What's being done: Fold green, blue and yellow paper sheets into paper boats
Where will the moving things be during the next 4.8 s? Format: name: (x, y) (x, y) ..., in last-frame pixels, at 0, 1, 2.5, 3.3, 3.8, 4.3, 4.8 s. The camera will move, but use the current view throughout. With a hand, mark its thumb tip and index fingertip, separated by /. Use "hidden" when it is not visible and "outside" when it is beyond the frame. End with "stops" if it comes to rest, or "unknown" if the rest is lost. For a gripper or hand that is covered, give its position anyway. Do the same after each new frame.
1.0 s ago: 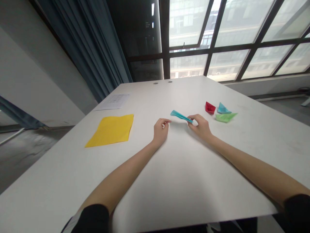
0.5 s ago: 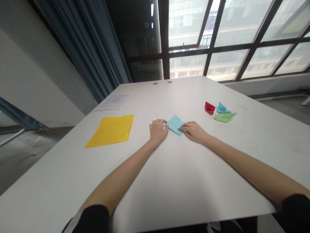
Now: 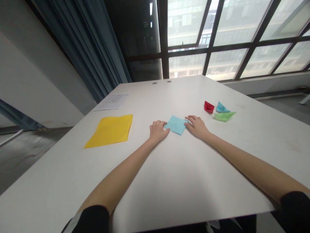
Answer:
left hand: (169, 128)/(167, 124) (167, 129)/(167, 122) (167, 127)/(169, 128) (169, 131)/(172, 131) (179, 135)/(175, 130) (178, 139)/(177, 131) (179, 139)/(176, 133)
right hand: (186, 123)/(185, 119) (185, 127)/(185, 123) (190, 126)/(185, 125) (187, 127)/(181, 125) (181, 136)/(178, 133) (181, 139)/(178, 132) (181, 139)/(179, 135)

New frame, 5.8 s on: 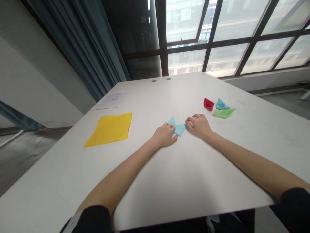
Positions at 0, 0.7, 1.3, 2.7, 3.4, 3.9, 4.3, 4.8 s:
light blue folded paper: (177, 128) (173, 127) (173, 128) (176, 129) (176, 130) (178, 130) (177, 129) (175, 119)
left hand: (177, 136)/(176, 132) (167, 125)/(167, 122) (164, 125)/(168, 121) (173, 130)/(176, 126) (174, 131)/(175, 129) (175, 132)/(174, 130) (178, 134)/(173, 126) (175, 127)/(174, 124)
right hand: (186, 122)/(187, 123) (181, 132)/(178, 132) (182, 131)/(177, 132) (182, 135)/(177, 135) (182, 136)/(177, 138) (184, 130)/(181, 129) (184, 129)/(181, 125) (183, 125)/(183, 123)

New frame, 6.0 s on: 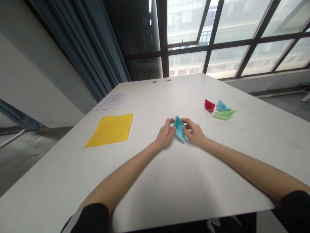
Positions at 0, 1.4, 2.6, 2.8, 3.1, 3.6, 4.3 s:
light blue folded paper: (180, 129) (177, 125) (181, 132) (181, 133) (182, 127) (179, 124) (178, 123)
left hand: (176, 128)/(175, 121) (174, 123)/(173, 120) (176, 126)/(176, 130) (176, 127)/(176, 130) (181, 132)/(177, 124) (175, 125)/(171, 120) (172, 123)/(170, 118)
right hand: (184, 129)/(180, 121) (184, 122)/(179, 120) (181, 122)/(180, 124) (181, 122)/(180, 123) (185, 119)/(184, 119) (186, 118)/(185, 118) (181, 124)/(180, 121)

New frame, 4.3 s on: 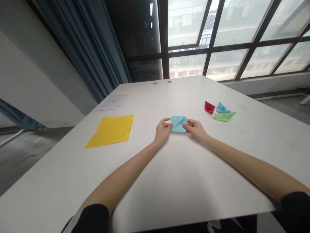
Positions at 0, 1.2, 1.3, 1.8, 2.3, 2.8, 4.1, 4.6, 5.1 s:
light blue folded paper: (179, 124) (179, 133) stops
left hand: (173, 125)/(171, 120) (175, 136)/(178, 132) (175, 138)/(177, 132) (174, 135)/(178, 133) (174, 135)/(178, 133) (175, 131)/(178, 127) (177, 137)/(179, 136) (181, 146)/(175, 134) (180, 146)/(171, 136)
right hand: (182, 126)/(181, 123) (185, 138)/(181, 131) (185, 137)/(181, 132) (187, 135)/(180, 132) (187, 135)/(182, 133) (185, 129)/(182, 126) (183, 131)/(181, 129) unknown

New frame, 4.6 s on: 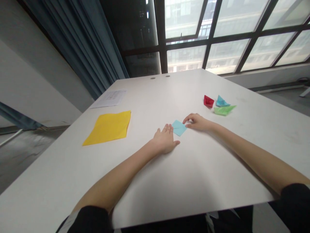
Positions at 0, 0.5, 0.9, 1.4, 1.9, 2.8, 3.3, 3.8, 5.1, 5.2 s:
light blue folded paper: (179, 127) (179, 128) (179, 127) (180, 121) (178, 124) (178, 126) (178, 126) (179, 129) stops
left hand: (180, 141)/(174, 129) (178, 142)/(170, 131) (172, 132)/(175, 117) (173, 122)/(174, 122) (173, 124)/(174, 123) (171, 126)/(172, 126) (171, 127)/(172, 125) (170, 129)/(175, 127) (175, 132)/(176, 133) (175, 133)/(175, 132)

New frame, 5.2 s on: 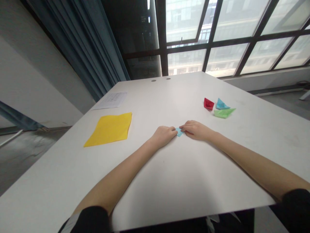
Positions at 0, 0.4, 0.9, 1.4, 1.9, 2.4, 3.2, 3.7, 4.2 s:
light blue folded paper: (179, 131) (179, 131) (178, 132) (178, 131) (178, 131) (178, 131) (176, 122) (177, 125) (180, 127)
left hand: (175, 135)/(176, 135) (175, 137)/(179, 135) (173, 140)/(177, 138) (173, 140)/(176, 138) (174, 138)/(178, 137) (177, 133)/(173, 127) (178, 126)/(174, 127) (179, 127)/(174, 126) (177, 128)/(176, 124)
right hand: (186, 132)/(180, 132) (188, 133)/(180, 131) (190, 133)/(183, 133) (189, 133)/(183, 134) (186, 131)/(183, 131) (183, 132)/(180, 128) (181, 129)/(183, 128) (180, 132)/(179, 126) (184, 128)/(180, 121)

